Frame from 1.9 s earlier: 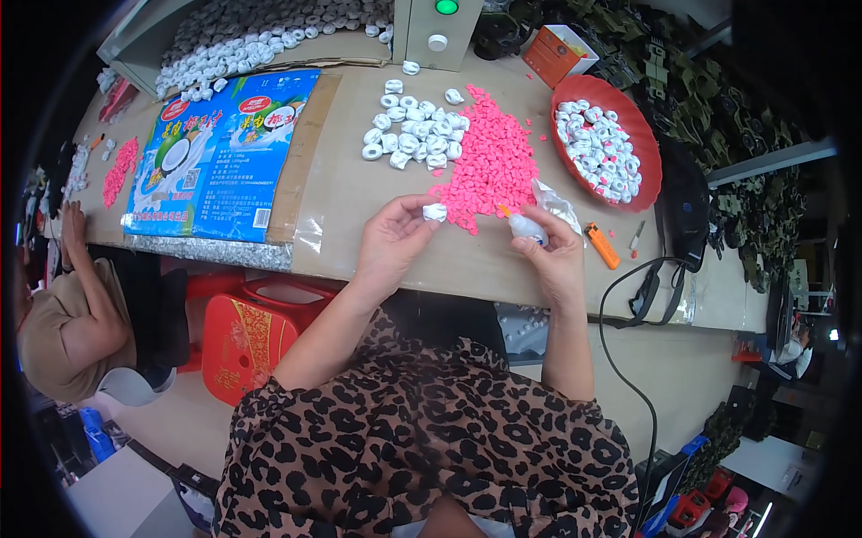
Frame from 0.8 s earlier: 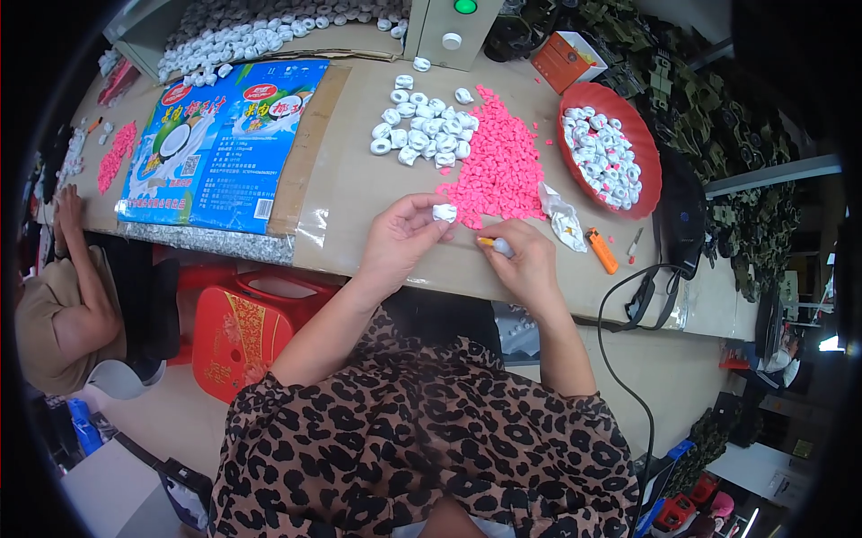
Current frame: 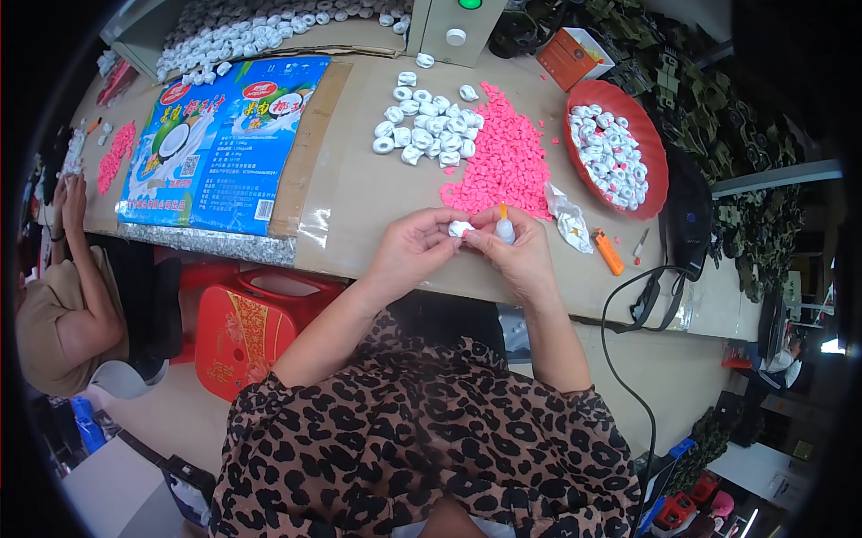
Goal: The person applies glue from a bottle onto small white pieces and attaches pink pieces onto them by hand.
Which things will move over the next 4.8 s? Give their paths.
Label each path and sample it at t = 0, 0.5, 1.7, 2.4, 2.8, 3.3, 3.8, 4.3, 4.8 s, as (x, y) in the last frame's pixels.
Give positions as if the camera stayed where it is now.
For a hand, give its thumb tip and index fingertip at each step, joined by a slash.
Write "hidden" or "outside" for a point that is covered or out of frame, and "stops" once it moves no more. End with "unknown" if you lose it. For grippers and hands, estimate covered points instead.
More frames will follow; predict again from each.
small glue bottle with orange nozzle: (505, 229) (502, 235) (498, 231) (492, 241) (501, 230) (532, 226) (544, 222) (531, 231) (520, 237)
small white plastic piece: (459, 229) (456, 224) (458, 222) (453, 225) (404, 211) (400, 206) (396, 201) (427, 229) (427, 232)
small white plastic piece: (401, 137) (401, 137) (401, 137) (401, 137) (401, 137) (404, 134) (428, 195) (457, 220) (457, 220)
left hand: (458, 242)/(468, 217) (456, 237)/(464, 217) (454, 224)/(460, 213) (457, 228)/(463, 216) (411, 200)/(419, 191) (410, 163)/(418, 142) (428, 207)/(429, 180) (461, 233)/(460, 212) (459, 232)/(458, 212)
right hand: (473, 233)/(478, 225) (471, 234)/(471, 226) (473, 227)/(469, 220) (467, 234)/(466, 227) (500, 230)/(502, 210) (550, 220)/(537, 205) (567, 220)/(555, 209) (533, 236)/(543, 219) (518, 245)/(529, 231)

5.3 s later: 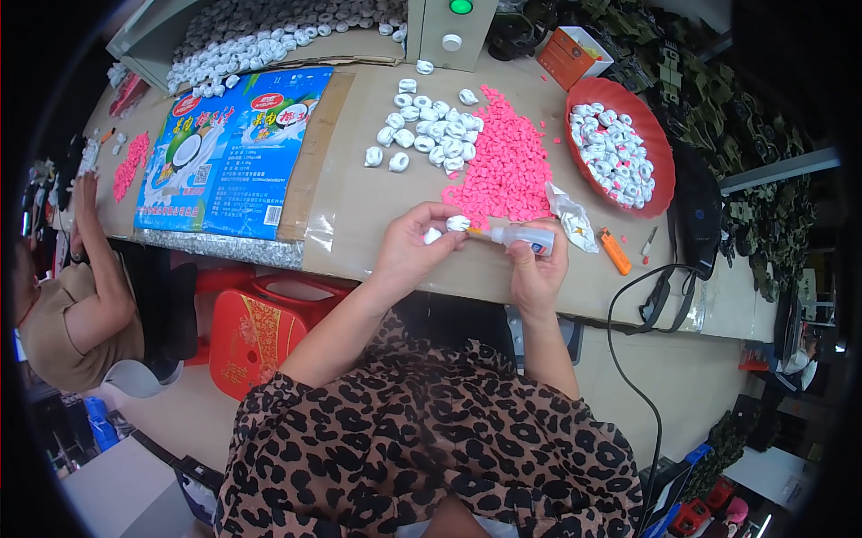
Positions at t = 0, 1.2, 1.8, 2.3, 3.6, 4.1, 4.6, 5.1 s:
small glue bottle with orange nozzle: hidden (521, 240) (521, 238) (519, 240) (509, 238) (505, 231) (500, 235) (499, 237)

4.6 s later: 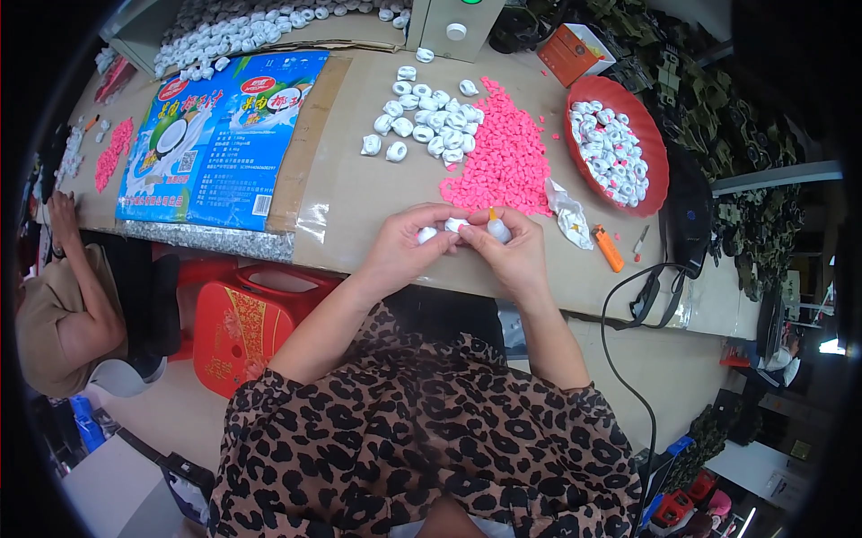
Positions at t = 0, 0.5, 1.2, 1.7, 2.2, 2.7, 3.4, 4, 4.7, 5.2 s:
small glue bottle with orange nozzle: (498, 230) (497, 232) (530, 224) (550, 218) (537, 223) (525, 235) stops
small white plastic piece: (426, 235) (427, 229) (415, 227) (406, 226) (416, 231) (427, 237) stops
small white plastic piece: (457, 226) (455, 219) (435, 213) (420, 209) (433, 220) stops
small white plastic piece: (396, 152) (396, 152) (398, 150) (437, 191) (459, 215) stops
tiny pink piece: (464, 225) (460, 225) hidden hidden (433, 222) stops
left hand: (458, 238)/(468, 217) (455, 226)/(465, 212) (413, 163)/(396, 147) (438, 197)/(436, 192) (460, 225)/(459, 208) (460, 233)/(458, 211) stops
right hand: (470, 230)/(472, 222) (470, 227)/(468, 220) (540, 220)/(529, 206) (571, 220)/(559, 207) (551, 224)/(546, 212) (530, 240)/(535, 228) (525, 239)/(531, 228) stops

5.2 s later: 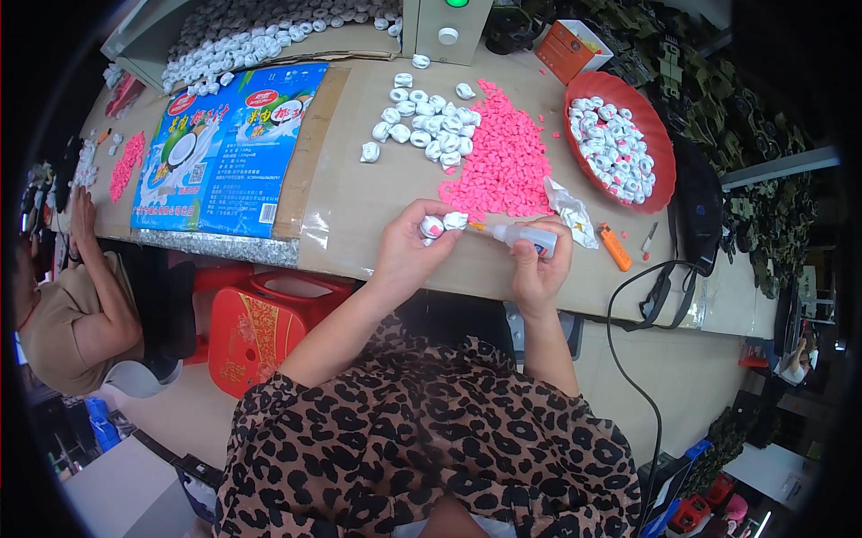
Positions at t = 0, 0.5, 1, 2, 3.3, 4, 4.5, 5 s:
small glue bottle with orange nozzle: (524, 237) (522, 238) (540, 231) (509, 237) (503, 231) (500, 242) (494, 249) (535, 248)
small white plastic piece: (455, 221) (456, 221) (447, 216) (449, 215) (456, 230) (455, 229) (453, 232) (528, 147)
left hand: (459, 235)/(455, 213) (459, 235)/(456, 213) (453, 227)/(449, 207) (455, 228)/(451, 207) (459, 246)/(465, 223) (456, 241)/(464, 220) (455, 242)/(463, 225) (533, 155)/(531, 148)
right hand: (518, 242)/(533, 232) (520, 242)/(533, 232) (526, 237)/(537, 211) (500, 238)/(501, 224) (470, 233)/(474, 226) (472, 239)/(470, 228) (467, 244)/(467, 234) (526, 253)/(537, 230)

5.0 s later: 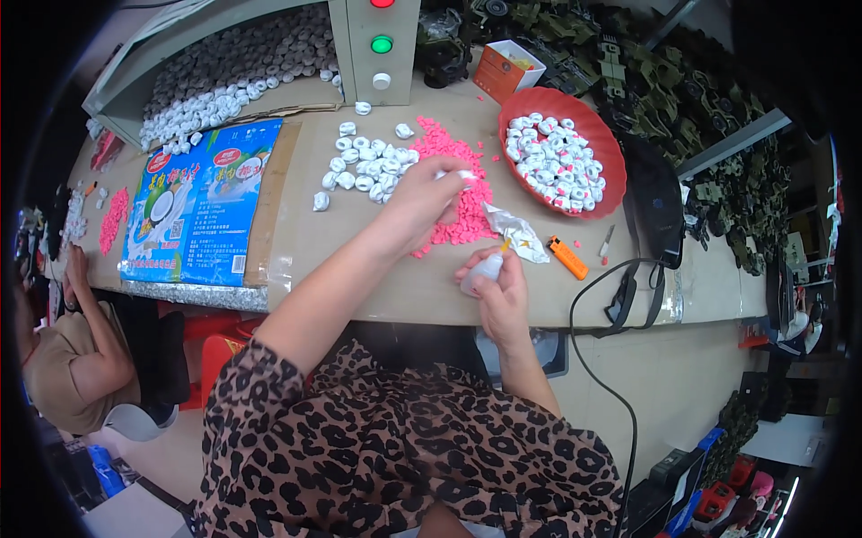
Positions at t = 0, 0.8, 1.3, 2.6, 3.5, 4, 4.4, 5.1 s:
small glue bottle with orange nozzle: (485, 272) (491, 269) (501, 234) (469, 268) (466, 269) (467, 269) (468, 270) (491, 243)
small white plastic piece: (321, 202) (322, 198) (395, 247) hidden (406, 257) (404, 257) stops
left hand: (470, 182)/(471, 175) (324, 200)/(309, 196) (398, 255)/(401, 236) unknown
right hand: (475, 278)/(485, 254) (506, 267)/(497, 245) (521, 239)/(511, 222) (462, 274)/(478, 256) (458, 279)/(476, 260) (459, 277)/(479, 259) (461, 276)/(477, 260) (486, 255)/(495, 237)

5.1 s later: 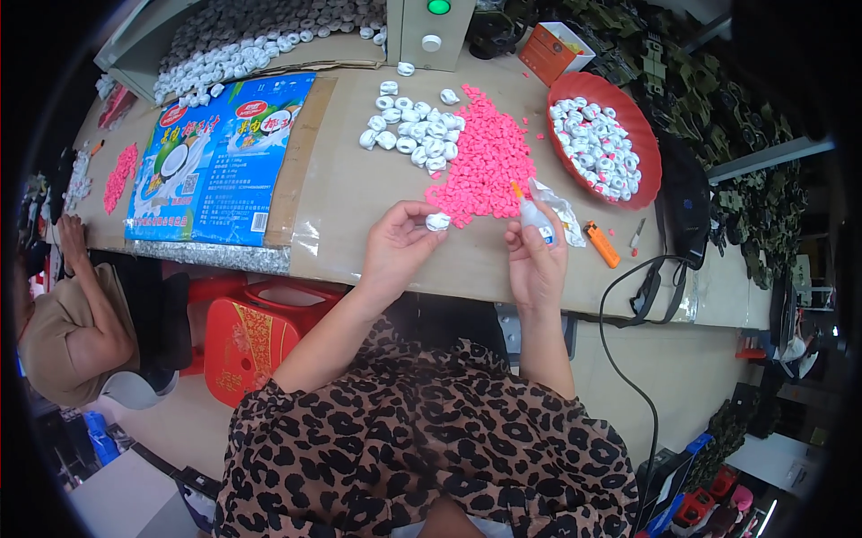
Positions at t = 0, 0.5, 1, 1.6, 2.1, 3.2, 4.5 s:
small glue bottle with orange nozzle: (535, 221) (501, 238) (501, 235) (506, 235) (492, 226) (496, 240) (484, 243)
left hand: (446, 235)/(441, 212) (435, 228)/(425, 205) (439, 230)/(435, 207) (448, 239)/(451, 214) (447, 240)/(452, 217) (447, 238)/(454, 218) (441, 240)/(446, 222)
right hand: (529, 231)/(538, 215) (487, 235)/(488, 222) (491, 226)/(495, 222) (472, 238)/(474, 228) (461, 232)/(467, 225) (463, 237)/(469, 227) (457, 238)/(456, 229)

